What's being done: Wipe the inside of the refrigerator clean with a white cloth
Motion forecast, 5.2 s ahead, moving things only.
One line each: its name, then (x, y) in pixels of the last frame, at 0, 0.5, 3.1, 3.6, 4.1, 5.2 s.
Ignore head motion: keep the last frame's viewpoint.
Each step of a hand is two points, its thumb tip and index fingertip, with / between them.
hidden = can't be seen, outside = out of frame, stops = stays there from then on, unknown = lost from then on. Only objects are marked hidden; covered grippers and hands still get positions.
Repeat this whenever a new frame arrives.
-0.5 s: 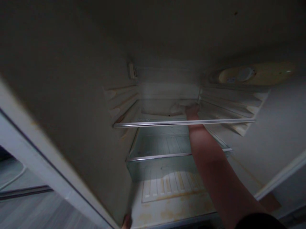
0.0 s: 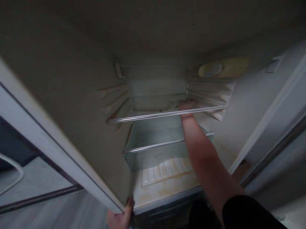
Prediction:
white cloth: hidden (204, 117) (136, 120) (127, 134) (57, 135) (132, 144)
left hand: (131, 198)/(127, 202) (131, 196)/(125, 192) (132, 198)/(127, 194) (131, 198)/(125, 190) stops

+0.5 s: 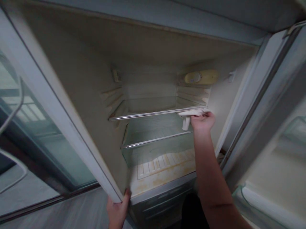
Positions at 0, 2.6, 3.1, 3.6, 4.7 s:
white cloth: (190, 116) (131, 120) (123, 133) (81, 125) (127, 142)
right hand: (205, 109)/(195, 102) (128, 110)/(126, 118) (120, 113)/(110, 119) (70, 157)/(70, 121) (118, 132)/(120, 132)

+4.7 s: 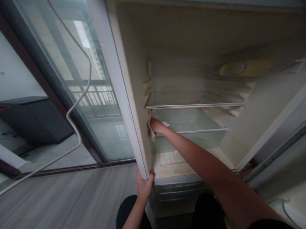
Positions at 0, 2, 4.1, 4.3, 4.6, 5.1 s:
white cloth: (153, 130) hidden hidden (198, 117) (204, 121) (192, 125)

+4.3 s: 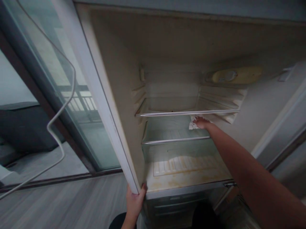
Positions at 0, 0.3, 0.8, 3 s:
white cloth: (194, 123) (200, 127) (188, 132) (193, 125)
right hand: (192, 120)/(192, 119) (198, 127)/(198, 123) (182, 132)/(183, 126) (187, 126)/(190, 122)

